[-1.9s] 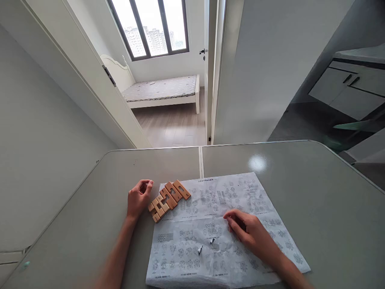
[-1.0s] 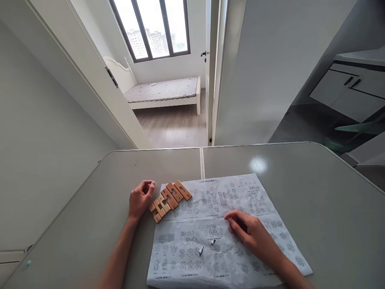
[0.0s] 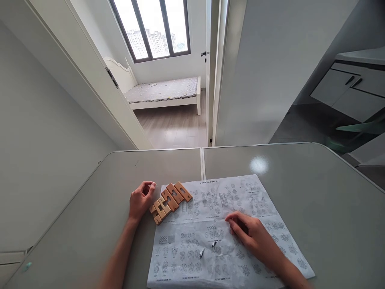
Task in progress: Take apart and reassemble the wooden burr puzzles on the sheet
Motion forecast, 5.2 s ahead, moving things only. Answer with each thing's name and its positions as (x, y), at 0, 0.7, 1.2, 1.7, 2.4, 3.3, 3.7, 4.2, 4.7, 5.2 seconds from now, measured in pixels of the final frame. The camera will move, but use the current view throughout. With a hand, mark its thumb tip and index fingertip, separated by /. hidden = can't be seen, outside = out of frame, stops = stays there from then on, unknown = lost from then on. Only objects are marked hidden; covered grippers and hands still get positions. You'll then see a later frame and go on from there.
left hand: (155, 184)/(155, 188) (155, 184)/(155, 188) (156, 184)/(155, 188) (156, 184)/(155, 188) (156, 184)/(155, 187) (156, 184)/(155, 187) (156, 184)/(155, 187) (156, 185)/(155, 187) (161, 184)/(159, 186) (192, 215)/(182, 190)

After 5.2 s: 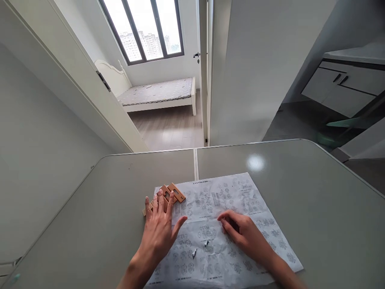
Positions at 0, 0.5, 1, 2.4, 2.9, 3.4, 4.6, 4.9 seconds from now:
dark wooden slotted piece: (177, 193) (184, 190) (198, 184) (220, 207) (223, 204) (222, 205) (224, 208) (224, 203)
dark wooden notched piece: (168, 193) (176, 193) (197, 193) (205, 200) stops
dark wooden notched piece with black mark: (164, 201) (167, 198) (186, 195) (201, 206) (193, 200) (192, 200) (208, 208) (213, 207)
left hand: (185, 218)/(174, 193) (199, 222)/(184, 194) (210, 222)/(203, 196) (208, 223)/(205, 188) (197, 204)/(193, 192) (195, 200)/(189, 202) (205, 210)/(207, 215) (208, 211)/(210, 215)
right hand: (221, 219)/(219, 226) (223, 219)/(220, 226) (224, 219)/(221, 225) (223, 221)/(221, 211) (230, 214)/(226, 203) (227, 213)/(227, 206) (226, 213)/(226, 215) (228, 210)/(229, 218)

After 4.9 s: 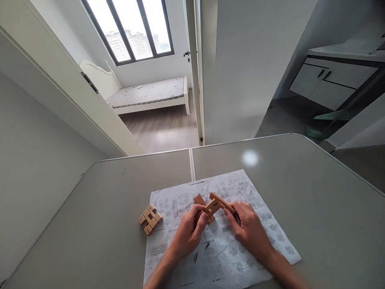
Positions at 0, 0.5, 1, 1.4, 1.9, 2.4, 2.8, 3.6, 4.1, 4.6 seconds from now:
dark wooden slotted piece: (222, 202) (221, 201) (219, 203) (215, 205) (218, 201) (209, 206) (206, 210) (206, 210) (203, 209) (196, 202)
dark wooden notched piece with black mark: (211, 208) (211, 207) (211, 208) (209, 210) (211, 209) (214, 206) (215, 207) (213, 208) (206, 202) (198, 195)
left hand: (206, 213)/(209, 216) (206, 213)/(210, 215) (206, 214)/(211, 215) (205, 213)/(210, 216) (208, 215)/(211, 219) (208, 216)/(209, 224) (207, 216)/(211, 222) (209, 215)/(211, 220) (200, 208)/(204, 212) (191, 201)/(195, 207)
right hand: (226, 210)/(229, 218) (228, 212)/(220, 206) (228, 216)/(218, 199) (223, 220)/(214, 202) (229, 215)/(222, 199) (225, 223)/(212, 208) (221, 226)/(209, 211) (218, 229)/(209, 211) (221, 229)/(217, 206) (214, 233)/(205, 215)

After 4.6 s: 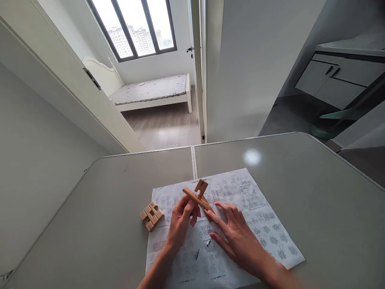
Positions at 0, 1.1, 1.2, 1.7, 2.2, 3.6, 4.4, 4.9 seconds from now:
dark wooden slotted piece: (197, 200) (202, 201) (201, 201) (208, 205) (219, 220) (218, 217) (220, 213) (224, 206)
dark wooden notched piece: (206, 206) (223, 214) (222, 210) (227, 198) (216, 212) (218, 211) (218, 207) (222, 200)
dark wooden notched piece with black mark: (199, 193) (206, 197) (205, 196) (213, 201) (221, 208) (221, 210) (221, 207) (223, 202)
left hand: (193, 199)/(197, 205) (200, 204)/(202, 211) (198, 204)/(200, 209) (206, 211)/(206, 216) (211, 217)/(212, 223) (212, 219)/(212, 204) (213, 218)/(218, 201) (210, 217)/(212, 197)
right hand: (215, 231)/(206, 213) (221, 216)/(223, 220) (223, 215)/(224, 221) (235, 208)/(232, 220) (225, 223)/(230, 236) (223, 219)/(227, 235) (224, 217)/(226, 231) (230, 210)/(226, 219)

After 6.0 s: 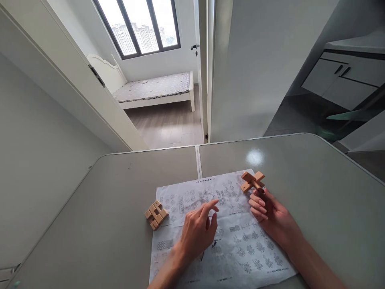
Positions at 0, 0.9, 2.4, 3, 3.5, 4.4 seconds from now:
light wooden notched block: (161, 210) (161, 210) (220, 216) (223, 219) (236, 203) (213, 227)
light wooden notched block: (156, 214) (156, 214) (215, 220) (215, 213) stops
light wooden notched block with line mark: (152, 220) (152, 220) (209, 223) (208, 220) (204, 217) (215, 230)
left hand: (213, 215)/(219, 203) (205, 216)/(214, 213) (219, 229)/(215, 203) (210, 235)/(206, 210) (210, 231)/(202, 204) (219, 245)/(212, 215)
right hand: (262, 189)/(258, 195) (231, 214)/(232, 221) (234, 214)/(233, 221) (227, 231)/(226, 222) (245, 208)/(235, 206) (225, 231)/(220, 226)

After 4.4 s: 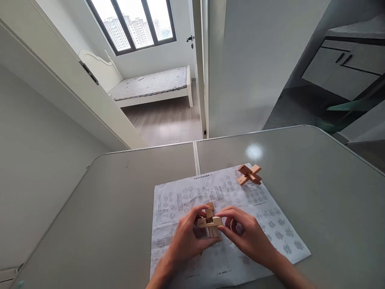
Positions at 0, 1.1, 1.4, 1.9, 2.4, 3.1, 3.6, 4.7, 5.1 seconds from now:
light wooden notched block: (210, 222) (211, 221) (211, 221) (212, 219) (211, 220) (212, 222) (212, 219) (200, 206) (201, 208)
light wooden notched block: (211, 206) (211, 206) (211, 206) (211, 206) (211, 206) (211, 206) (211, 206) (227, 214) (233, 212)
light wooden notched block with line mark: (212, 225) (213, 226) (212, 226) (212, 225) (212, 226) (213, 228) (212, 226) (202, 212) (202, 214)
left hand: (216, 239)/(209, 210) (209, 226)/(209, 215) (209, 225)/(208, 215) (217, 243)/(211, 212) (221, 250)/(211, 215) (222, 250)/(212, 216) (222, 248)/(212, 214) (210, 223)/(198, 201) (212, 224)/(200, 202)
right hand: (221, 226)/(217, 221) (222, 225)/(219, 221) (222, 224)/(219, 221) (222, 223)/(220, 220) (222, 223)/(218, 219) (225, 225)/(218, 219) (224, 224)/(218, 217) (230, 221)/(226, 206) (235, 203)/(222, 211)

